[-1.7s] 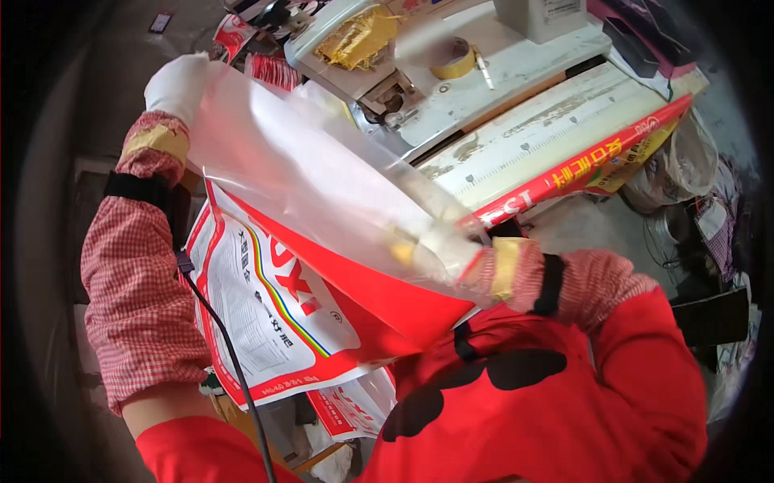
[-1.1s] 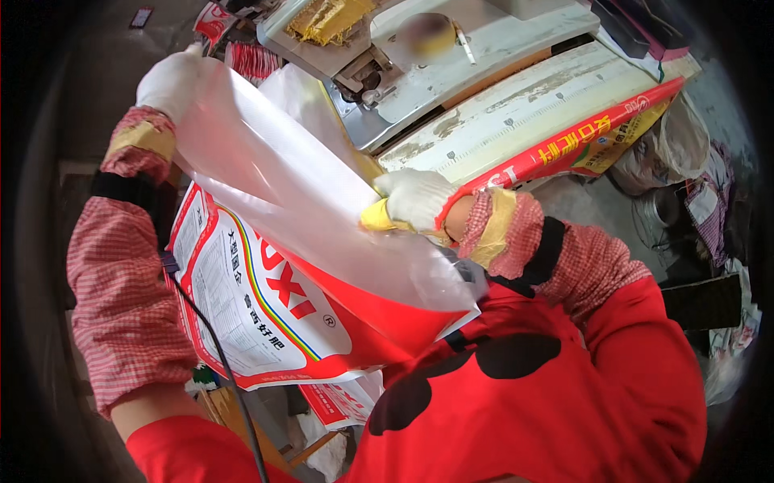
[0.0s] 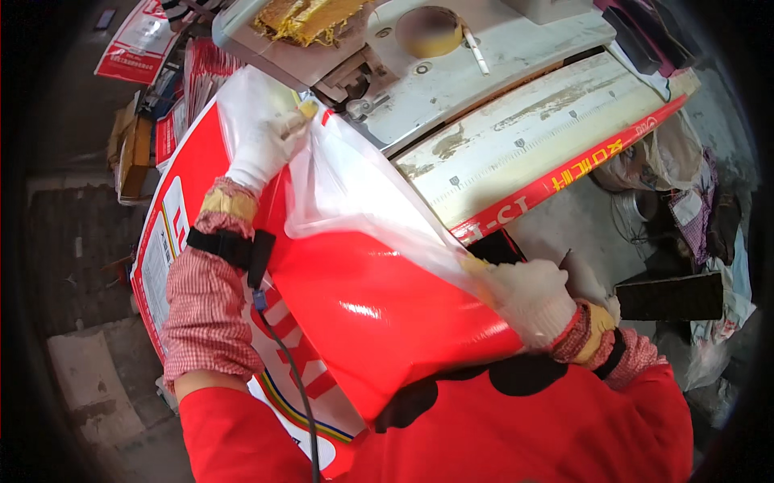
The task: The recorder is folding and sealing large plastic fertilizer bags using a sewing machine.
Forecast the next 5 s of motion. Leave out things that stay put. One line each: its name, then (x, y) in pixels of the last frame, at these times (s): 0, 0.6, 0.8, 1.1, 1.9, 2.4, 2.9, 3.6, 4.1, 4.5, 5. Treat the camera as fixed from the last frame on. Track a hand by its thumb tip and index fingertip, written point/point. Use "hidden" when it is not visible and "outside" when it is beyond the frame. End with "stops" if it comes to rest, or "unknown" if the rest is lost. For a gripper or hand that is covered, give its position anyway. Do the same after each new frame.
red and white LUXI fertilizer bag with clear liner: (333, 278) (284, 239) (287, 255) (310, 160) (269, 185) (226, 242) (222, 238) (233, 235) (241, 235) (248, 222) (231, 219)
left hand: (300, 132)/(307, 120) (213, 47)/(218, 38) (232, 113)/(222, 107) (442, 369)/(412, 326) (367, 399)/(351, 375) (326, 428)/(314, 417) (374, 450)/(365, 443) (437, 425)/(421, 400) (450, 387)/(448, 370) (475, 353)/(476, 333) (411, 346)/(410, 314)
right hand: (480, 293)/(467, 267) (355, 162)/(361, 159) (347, 157)/(342, 146) (361, 144)/(366, 143) (400, 213)/(402, 206) (353, 213)/(362, 209) (350, 202)/(361, 201) (312, 154)/(324, 154) (360, 171)/(372, 170) (337, 123)/(351, 125) (364, 173)/(372, 168)

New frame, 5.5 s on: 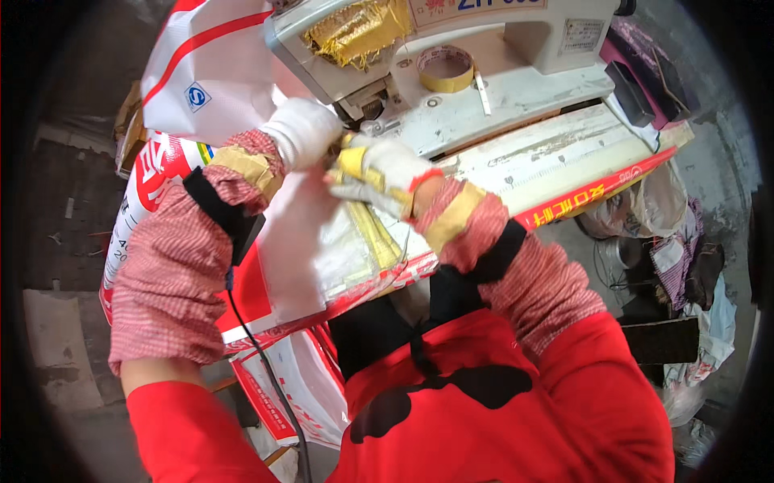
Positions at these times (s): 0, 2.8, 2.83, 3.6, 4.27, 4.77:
red and white LUXI fertilizer bag with clear liner: (206, 133) (285, 392) (270, 391) (307, 428) stops
red and white LUXI fertilizer bag with clear liner: hidden (214, 265) (214, 265) (217, 233) (211, 234) (213, 269)
left hand: (321, 138)/(317, 131) (274, 405)/(262, 407) (258, 392)/(244, 391) (269, 228)/(259, 217) (224, 223)/(226, 220) (177, 297)/(183, 295)
right hand: (337, 164)/(328, 153) (316, 364)/(316, 363) (321, 372)/(319, 371) (296, 171)/(298, 169) (265, 196)/(274, 202) (267, 353)/(267, 349)

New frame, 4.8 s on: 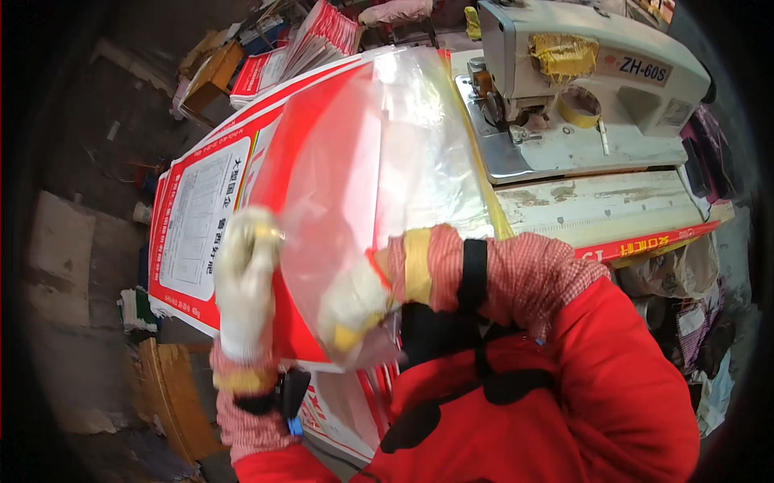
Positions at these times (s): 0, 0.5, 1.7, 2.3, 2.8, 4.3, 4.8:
red and white LUXI fertilizer bag with clear liner: (284, 223) (296, 260) (344, 237) (356, 256) (408, 272) (413, 215) (375, 159)
left hand: (268, 233)/(276, 233) (336, 274)/(350, 249) outside outside (436, 87)/(439, 80) (561, 130)/(556, 117) (529, 107)/(501, 95)
right hand: (339, 327)/(336, 322) (311, 156)/(310, 148) (444, 277)/(438, 276) (480, 261)/(475, 255) (547, 287)/(534, 282) (494, 154)/(490, 149) (496, 157)/(494, 162)

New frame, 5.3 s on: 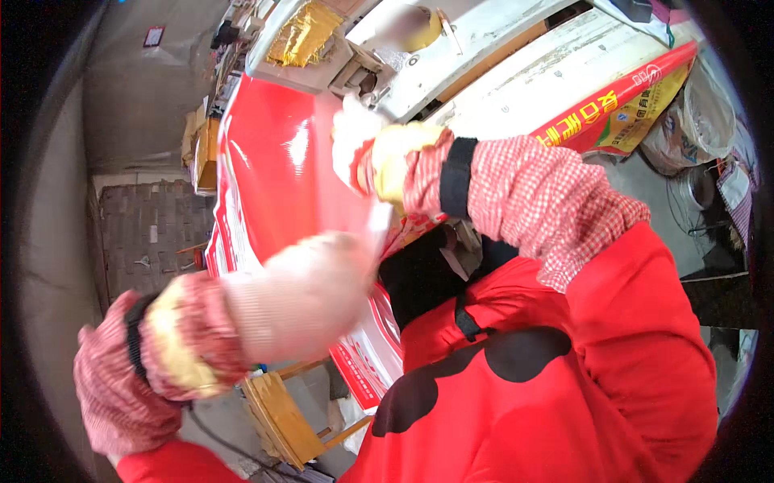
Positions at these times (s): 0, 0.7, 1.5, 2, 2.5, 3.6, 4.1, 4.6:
red and white LUXI fertilizer bag with clear liner: (284, 181) (281, 197) (273, 174) (257, 146) (277, 195) (235, 171) (210, 193) (249, 285)
left hand: (330, 316)/(326, 308) (373, 312)/(385, 298) (281, 272)/(289, 255) (278, 259)/(282, 246) (355, 337)/(354, 331) (364, 175)/(359, 173) (253, 238)/(252, 233) (280, 347)/(275, 336)
right hand: (404, 105)/(388, 111) (375, 167)/(387, 157) (307, 180)/(316, 169) (325, 173)/(333, 166) (341, 180)/(347, 176) (361, 144)/(360, 139) (330, 154)/(323, 142) (346, 387)/(339, 380)

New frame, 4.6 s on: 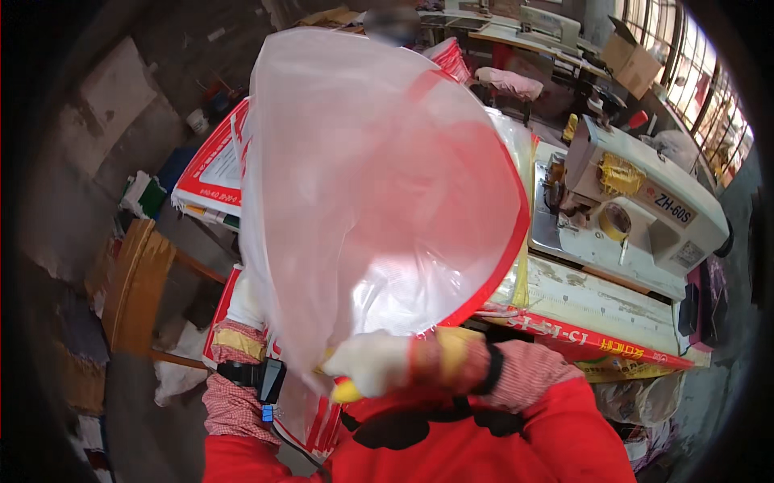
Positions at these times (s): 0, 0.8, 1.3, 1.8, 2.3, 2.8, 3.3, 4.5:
red and white LUXI fertilizer bag with clear liner: (363, 199) (362, 228) (294, 300) (280, 357) (294, 343) (342, 374) stops
red and white LUXI fertilizer bag with clear liner: (224, 157) (224, 157) (224, 157) (224, 157) (224, 157) (224, 157) (380, 170) (336, 231)
left hand: (278, 267)/(280, 249) (228, 231)/(237, 231) (237, 385)/(253, 372) (327, 459)/(326, 457) (289, 420)/(277, 419) (449, 219)/(440, 203) (451, 188)/(445, 188) (432, 202)/(457, 180)
right hand: (342, 384)/(329, 368) (557, 230)/(557, 229) (478, 194)/(454, 196) (354, 298)/(366, 300) (365, 322)/(362, 330) (420, 327)/(411, 332) (452, 185)/(454, 185) (419, 180)/(426, 168)

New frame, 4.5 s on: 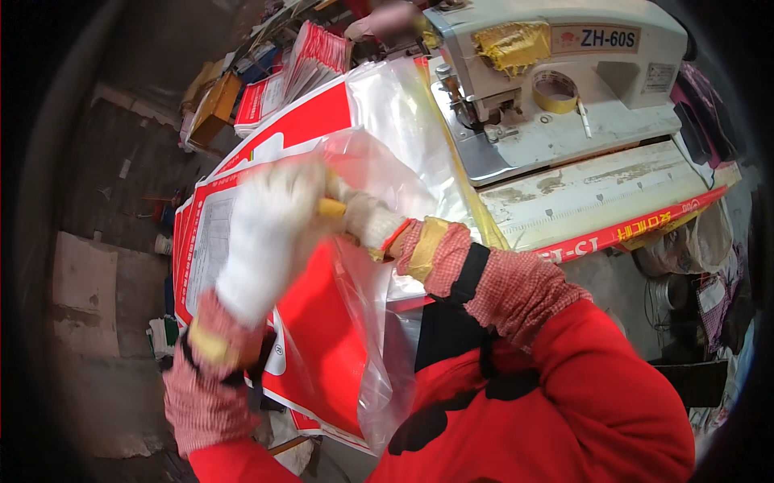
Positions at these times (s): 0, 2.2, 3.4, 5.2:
red and white LUXI fertilizer bag with clear liner: (302, 284) (395, 272) (364, 209) (318, 209)
left hand: (327, 234)/(331, 198) (436, 106)/(431, 102) (403, 69)/(405, 63) (470, 420)/(465, 415)
right hand: (315, 210)/(322, 185) (560, 297)/(547, 290) (465, 148)/(463, 145) (473, 201)/(451, 204)

